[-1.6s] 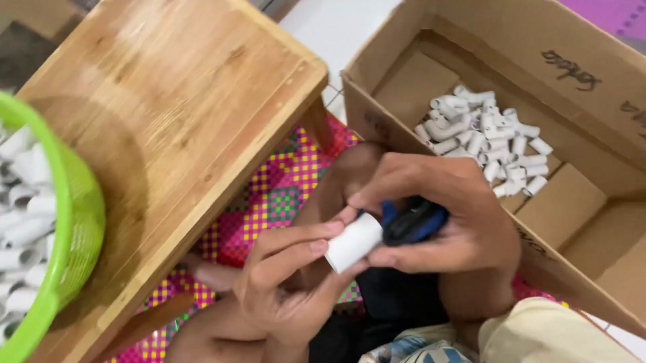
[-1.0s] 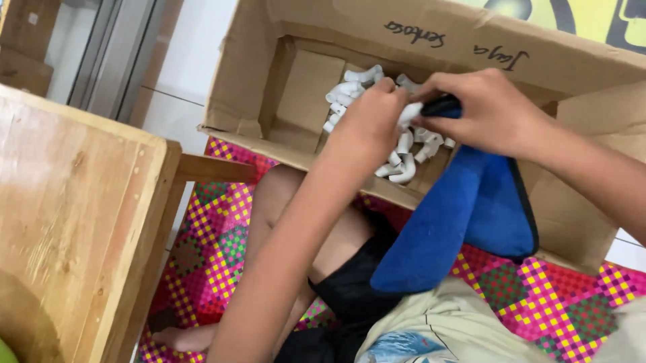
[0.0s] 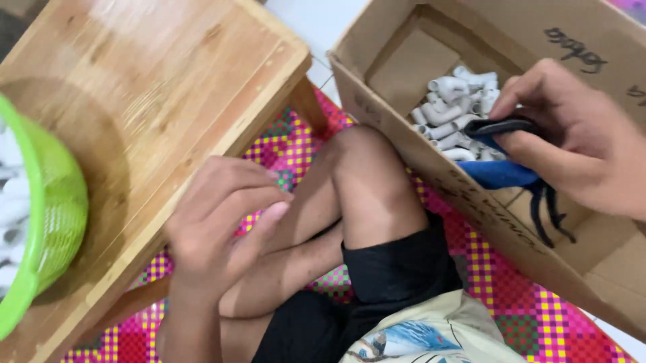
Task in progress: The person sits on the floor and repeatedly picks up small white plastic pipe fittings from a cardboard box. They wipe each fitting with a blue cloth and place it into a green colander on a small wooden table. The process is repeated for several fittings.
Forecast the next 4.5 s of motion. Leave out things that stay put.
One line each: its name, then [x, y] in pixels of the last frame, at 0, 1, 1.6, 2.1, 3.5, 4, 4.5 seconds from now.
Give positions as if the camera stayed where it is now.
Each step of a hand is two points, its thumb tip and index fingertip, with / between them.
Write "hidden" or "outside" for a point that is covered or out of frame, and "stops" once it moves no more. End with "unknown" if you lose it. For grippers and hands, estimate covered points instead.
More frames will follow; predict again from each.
blue cloth with black trim: [502, 161] [136, 243] [88, 268] [111, 248] [110, 270] [110, 270] [115, 251]
white plastic pipe fitting: hidden outside [11, 288] [47, 273] [31, 265] [40, 258] [43, 252]
left hand: [285, 202]/[286, 201] outside [36, 294]/outside [54, 289]/[42, 303] [51, 284]/[15, 294] [58, 283]/[25, 285] [57, 275]/[32, 278]
right hand: [504, 134]/[503, 115] [125, 219]/[116, 207] [90, 273]/[87, 256] [120, 254]/[107, 231] [128, 286]/[110, 270] [125, 283]/[108, 267] [128, 266]/[106, 259]

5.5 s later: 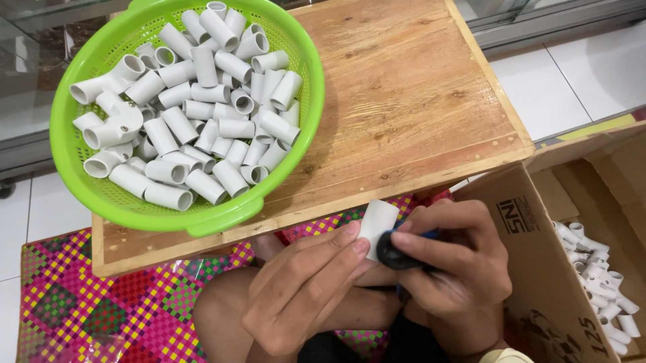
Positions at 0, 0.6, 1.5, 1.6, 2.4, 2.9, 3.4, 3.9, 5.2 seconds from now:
blue cloth with black trim: [402, 249] [396, 255] [397, 251] [411, 240] [414, 257] [410, 249] [399, 251] [397, 255] [415, 238]
white plastic pipe fitting: [376, 228] [368, 237] [364, 245] [367, 245] [382, 237] [381, 232] [376, 227] [371, 233] [382, 232]
left hand: [367, 258]/[361, 244] [365, 266]/[342, 251] [362, 281]/[330, 250] [370, 280]/[334, 251] [374, 263]/[362, 236] [381, 268]/[363, 242] [370, 255]/[357, 241] [363, 268]/[347, 246] [368, 259]/[357, 238]
right hand: [393, 256]/[400, 239] [395, 270]/[394, 253] [380, 273]/[394, 252] [406, 234]/[413, 229] [395, 248]/[420, 243] [394, 245]/[419, 235] [388, 261]/[402, 239] [382, 270]/[398, 247] [410, 228]/[430, 228]

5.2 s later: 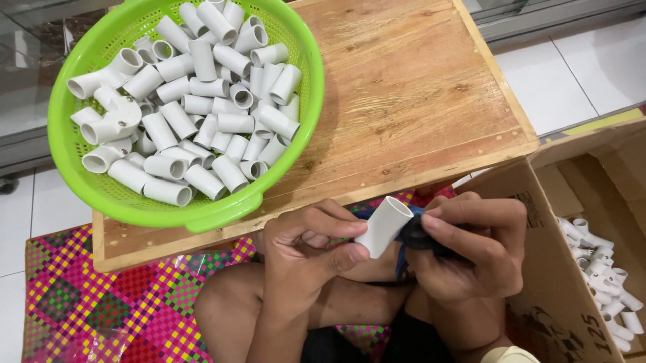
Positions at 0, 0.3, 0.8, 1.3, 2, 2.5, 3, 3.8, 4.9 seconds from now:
blue cloth with black trim: [416, 234] [388, 254] [386, 255] [373, 254] [397, 228] [413, 218] [384, 257] [366, 245] [369, 292]
white plastic pipe fitting: [383, 227] [376, 219] [377, 221] [374, 221] [371, 216] [368, 216] [351, 226] [330, 237] [345, 241]
left hand: [368, 254]/[357, 234] [347, 225]/[350, 211] [348, 228]/[351, 212] [344, 227]/[348, 210] [341, 229]/[346, 209] [355, 231]/[344, 211] [345, 239]/[353, 228] [347, 243]/[321, 206] [330, 259]/[342, 250]
right hand: [411, 223]/[432, 223] [375, 268]/[393, 242] [368, 264]/[385, 246] [352, 255]/[375, 257] [379, 236]/[401, 229] [402, 204]/[406, 204] [371, 224]/[375, 213] [357, 263]/[359, 243] [363, 249]/[367, 231]

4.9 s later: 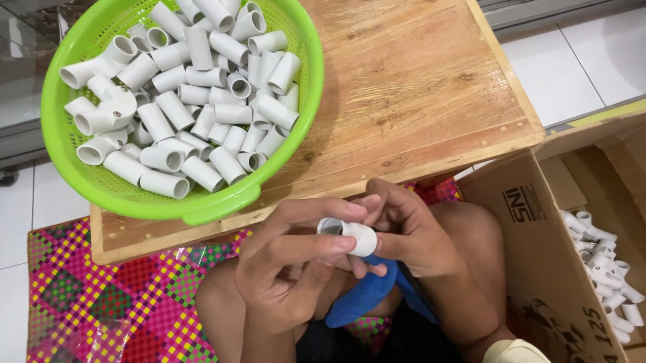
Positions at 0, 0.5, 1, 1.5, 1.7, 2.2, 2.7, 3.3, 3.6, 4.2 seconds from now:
blue cloth with black trim: [371, 287] [385, 217] [363, 236] [341, 257] [340, 261] [353, 256] outside outside outside outside
white plastic pipe fitting: [347, 237] [343, 231] [345, 221] [325, 245] [327, 242] [333, 243] outside outside outside outside
left hand: [332, 256]/[344, 247] [334, 245]/[323, 221] [343, 225]/[372, 192] [287, 244]/[341, 237] [292, 245]/[341, 233] [310, 249]/[340, 234] outside outside outside outside/[372, 326]
right hand: [365, 244]/[369, 225] [382, 246]/[405, 240] [364, 248]/[371, 235] [334, 272]/[343, 258] [335, 281]/[341, 264] [340, 277]/[348, 267] outside outside outside outside/[379, 358]

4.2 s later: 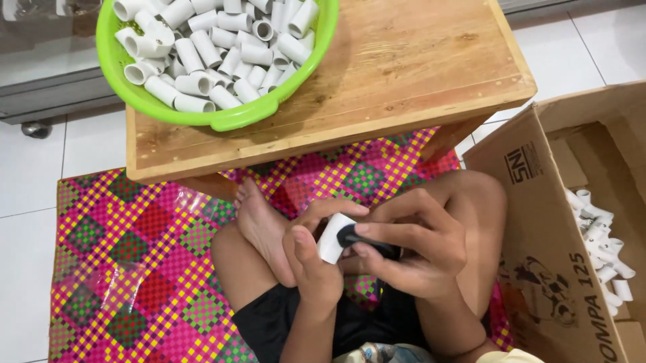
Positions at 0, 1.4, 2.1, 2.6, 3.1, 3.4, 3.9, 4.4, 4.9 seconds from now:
blue cloth with black trim: [363, 239] [353, 219] [362, 211] [369, 206] [373, 203] [362, 211] [367, 205] [364, 201] [370, 214]
white plastic pipe fitting: [334, 238] [324, 213] [333, 209] [344, 202] [348, 202] [333, 195] [342, 198] [320, 198] [331, 195]
left hand: [295, 228]/[361, 214] [289, 192]/[346, 199] [323, 190]/[357, 177] [334, 192]/[348, 172] [339, 188]/[356, 172] [318, 182]/[337, 169] [330, 190]/[351, 165] [342, 206]/[327, 183] [344, 209]/[328, 174]
right hand: [354, 244]/[364, 226] [340, 222]/[351, 209] [352, 206]/[357, 196] [359, 204]/[363, 193] [364, 197]/[369, 187] [354, 217]/[355, 212] [361, 199]/[366, 188] [371, 195]/[371, 190] [355, 199]/[358, 187]

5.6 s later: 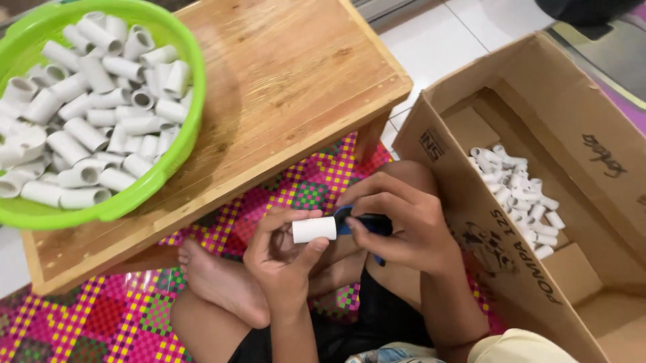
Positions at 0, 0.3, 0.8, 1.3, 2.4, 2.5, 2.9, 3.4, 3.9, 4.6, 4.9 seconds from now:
blue cloth with black trim: [363, 223] [590, 286] [635, 306] [549, 308] [448, 256] [425, 245] [373, 218] [342, 251] [279, 288] [262, 279] [273, 272]
white plastic pipe fitting: [314, 230] [498, 216] [595, 196] [536, 196] hidden hidden hidden hidden hidden hidden hidden
white plastic pipe fitting: [78, 177] [78, 177] [78, 177] [78, 177] [78, 177] [65, 177] [74, 183] [129, 238] [205, 316] [219, 315] [224, 315]
left hand: [327, 236]/[305, 217] [499, 217]/[500, 186] [570, 196]/[592, 184] [529, 203]/[536, 189] [23, 151]/[13, 137] [59, 188]/[54, 166] [57, 194]/[74, 177] unknown
right hand: [348, 220]/[357, 217] outside [620, 212]/[625, 177] [529, 209]/[540, 195] unknown

